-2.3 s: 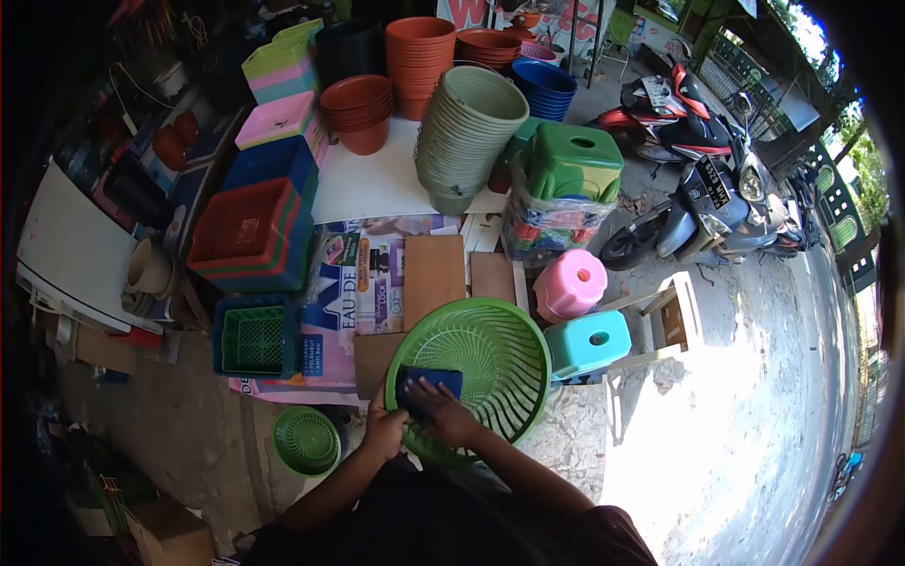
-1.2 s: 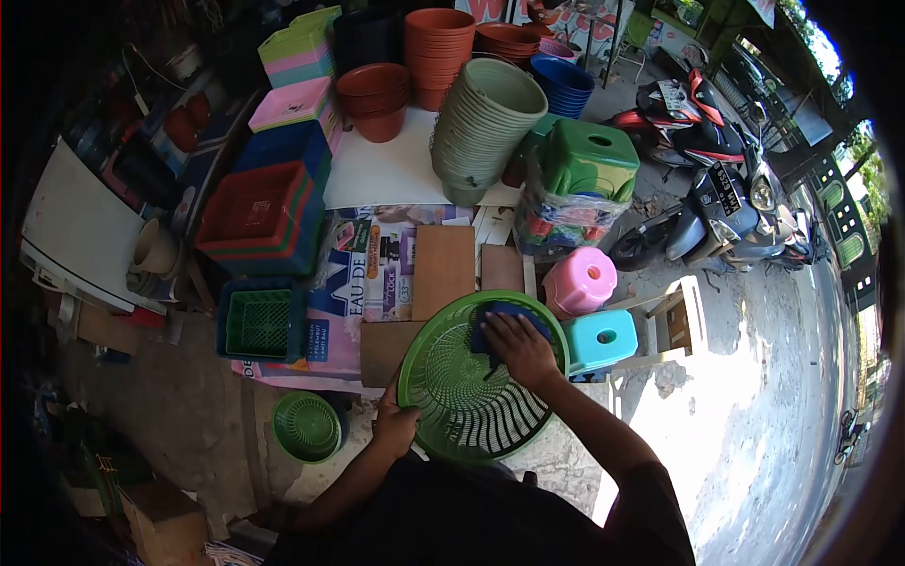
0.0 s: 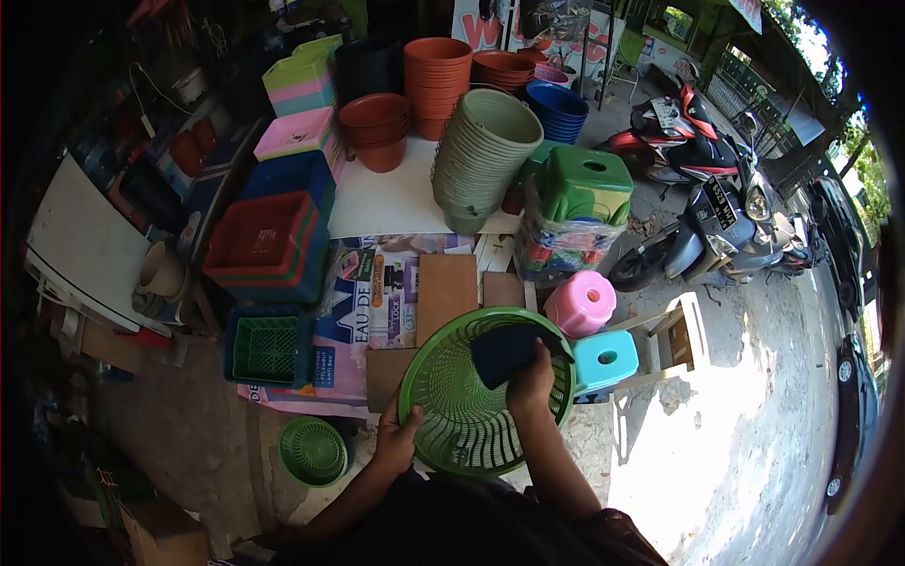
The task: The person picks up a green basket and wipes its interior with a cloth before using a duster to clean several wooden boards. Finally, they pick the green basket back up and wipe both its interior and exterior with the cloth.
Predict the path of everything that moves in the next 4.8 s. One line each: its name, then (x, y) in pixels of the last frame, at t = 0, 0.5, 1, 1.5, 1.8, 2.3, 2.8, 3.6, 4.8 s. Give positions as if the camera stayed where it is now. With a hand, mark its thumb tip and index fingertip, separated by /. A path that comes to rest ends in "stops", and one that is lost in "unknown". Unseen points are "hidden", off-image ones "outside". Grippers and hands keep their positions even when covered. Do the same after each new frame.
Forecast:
round green plastic basket: (485, 391) (475, 361) (461, 364) (467, 368) (450, 376) (446, 384) (442, 417) (428, 408) (395, 343)
dark blue cloth: (509, 352) (430, 417) (532, 309) (382, 375) (404, 439) (493, 457) (544, 385) (435, 387) (422, 409)
left hand: (418, 408)/(414, 384) (405, 387)/(398, 362) (404, 409)/(392, 361) (389, 408)/(385, 363) (387, 404)/(375, 363) (388, 414)/(375, 374) (430, 458)/(424, 443) (386, 408)/(406, 411) (321, 344)/(346, 337)
right hand: (532, 342)/(517, 337) (440, 455)/(432, 435) (534, 341)/(557, 302) (396, 410)/(381, 368) (415, 462)/(400, 433) (515, 451)/(496, 440) (552, 406)/(547, 380) (431, 425)/(413, 375) (399, 449)/(395, 406)

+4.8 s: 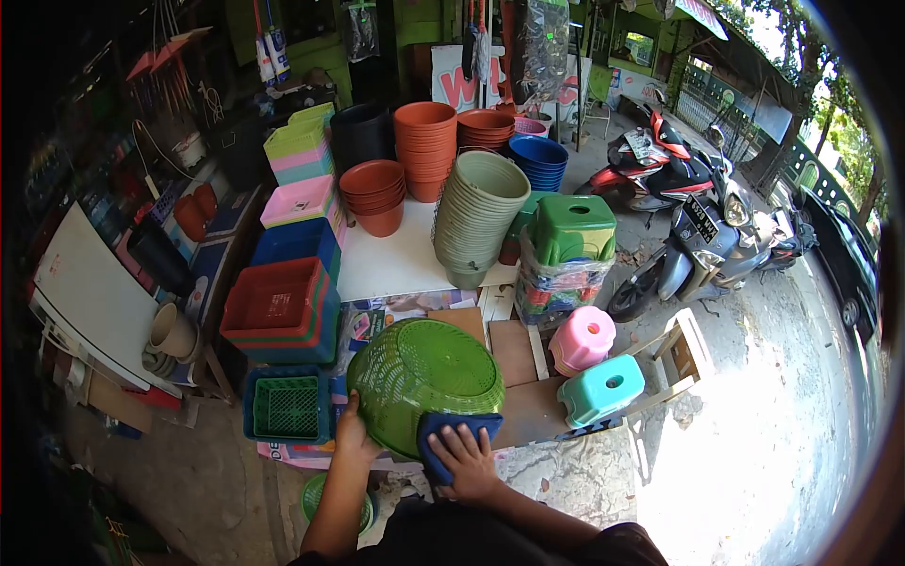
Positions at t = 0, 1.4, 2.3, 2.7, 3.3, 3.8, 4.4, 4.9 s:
round green plastic basket: (424, 385) (462, 413) (442, 407) (397, 410) (391, 430) (437, 388) (458, 336) (459, 333)
dark blue cloth: (455, 439) (496, 442) (469, 449) (482, 469) (456, 459) (498, 416) (503, 354) (500, 353)
left hand: (356, 390)/(379, 383) (401, 420)/(415, 410) (380, 416)/(392, 405) (389, 437)/(386, 427) (391, 487)/(394, 469) (391, 415)/(384, 406) (427, 359)/(419, 350) (429, 351)/(421, 343)
right hand: (437, 479)/(431, 437) (498, 489)/(482, 441) (475, 486)/(459, 444) (487, 465)/(485, 461) (433, 461)/(447, 450) (484, 415)/(492, 407) (493, 354)/(507, 342) (492, 351)/(505, 341)

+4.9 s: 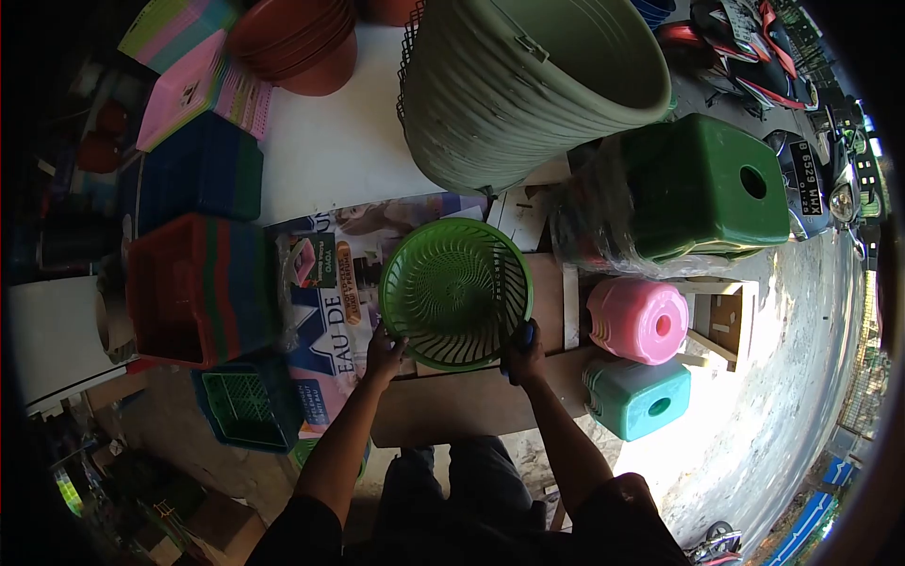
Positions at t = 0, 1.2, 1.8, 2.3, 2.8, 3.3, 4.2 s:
round green plastic basket: (455, 293) (475, 281) stops
round green plastic basket: (325, 456) (325, 456) (325, 456) (323, 459) (317, 485) (285, 516) outside
dark blue cloth: (520, 344) (345, 481) (336, 441) (333, 440) (335, 475) (337, 511) outside
left hand: (406, 340)/(393, 317) (322, 502)/(322, 497) (341, 492)/(335, 493) (342, 484)/(337, 486) (332, 510)/(326, 510) (285, 543)/(272, 538) outside
right hand: (508, 341)/(530, 318) (343, 486)/(346, 470) (333, 443)/(325, 426) (329, 440)/(325, 429) (331, 474)/(328, 459) (329, 512)/(333, 493) outside

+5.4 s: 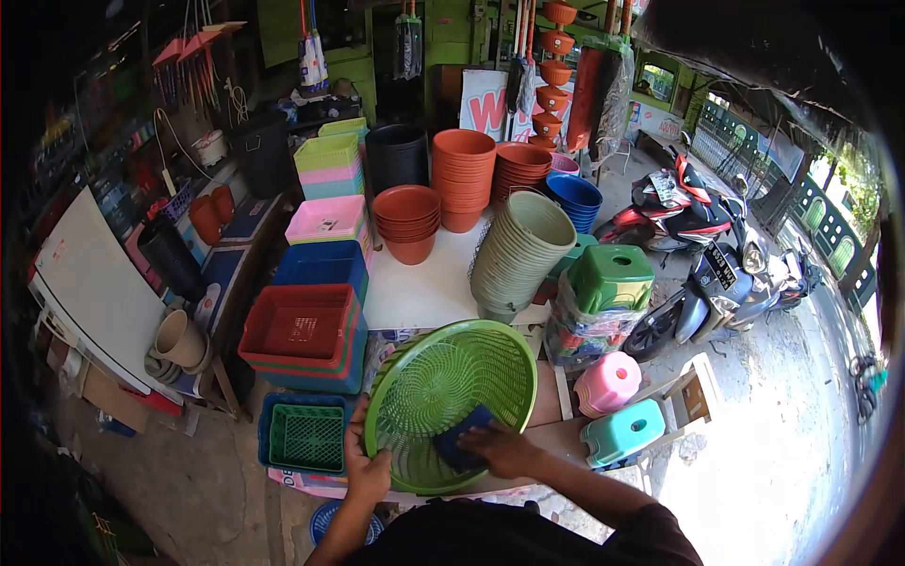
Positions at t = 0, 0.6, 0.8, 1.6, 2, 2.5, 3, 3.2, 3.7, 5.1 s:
round green plastic basket: (451, 406) (459, 407) (439, 402) (372, 446) (329, 448) (330, 458) (342, 477) (341, 472) (342, 458) (328, 467)
dark blue cloth: (465, 439) (500, 379) (454, 434) (340, 406) (403, 446) (413, 402) (268, 456) (267, 485) (313, 525) (338, 516)
left hand: (386, 453)/(376, 430) (404, 447)/(395, 421) (383, 441)/(369, 421) (321, 487)/(307, 473) (289, 488)/(275, 476) (292, 503)/(274, 483) (302, 507)/(287, 477) (269, 500)/(274, 479) (288, 502)/(291, 486) (297, 499)/(278, 474)
right hand: (482, 466)/(464, 440) (500, 406)/(494, 372) (448, 464)/(451, 430) (364, 375)/(335, 386) (422, 433)/(408, 425) (400, 419)/(411, 409) (287, 495)/(254, 460) (291, 529)/(259, 497) (348, 558)/(313, 538) (364, 531)/(333, 505)

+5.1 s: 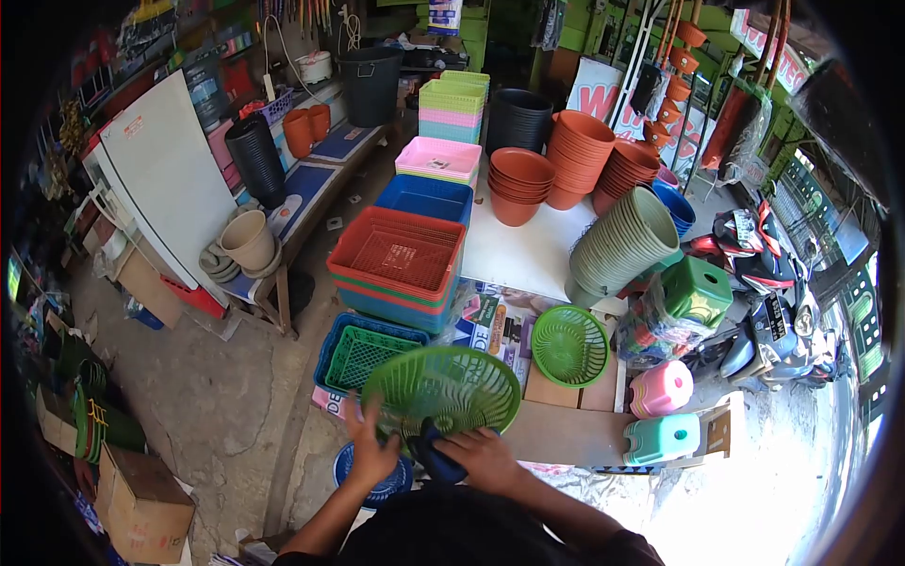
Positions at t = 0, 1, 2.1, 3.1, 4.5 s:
round green plastic basket: (441, 398) (424, 407) (379, 381) (420, 384) (564, 380)
dark blue cloth: (438, 453) (430, 401) (403, 427) (447, 411) (609, 417)
left hand: (390, 429)/(377, 398) (364, 423)/(389, 428) (315, 406)/(352, 388) (357, 398)/(373, 387) (529, 402)/(520, 378)
right hand: (460, 473)/(440, 440) (423, 445)/(396, 393) (387, 478)/(363, 426) (448, 451)/(431, 404) (598, 414)/(604, 402)

